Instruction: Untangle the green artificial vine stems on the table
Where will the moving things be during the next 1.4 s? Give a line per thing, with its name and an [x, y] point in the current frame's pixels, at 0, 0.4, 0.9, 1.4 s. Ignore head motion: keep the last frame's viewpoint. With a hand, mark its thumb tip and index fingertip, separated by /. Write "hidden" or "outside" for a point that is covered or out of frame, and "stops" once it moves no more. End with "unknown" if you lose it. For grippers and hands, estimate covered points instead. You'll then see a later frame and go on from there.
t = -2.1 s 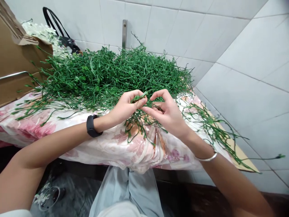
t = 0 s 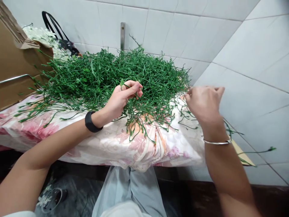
green vine stem with bud: [124, 86] [132, 89] [156, 97] [191, 75]
left hand: [142, 81]/[142, 89] [146, 87]/[151, 90] [154, 103]/[157, 93] [151, 74]/[152, 66]
right hand: [181, 89]/[187, 99] [165, 90]/[161, 91] [161, 94]/[158, 90] [189, 63]/[178, 55]

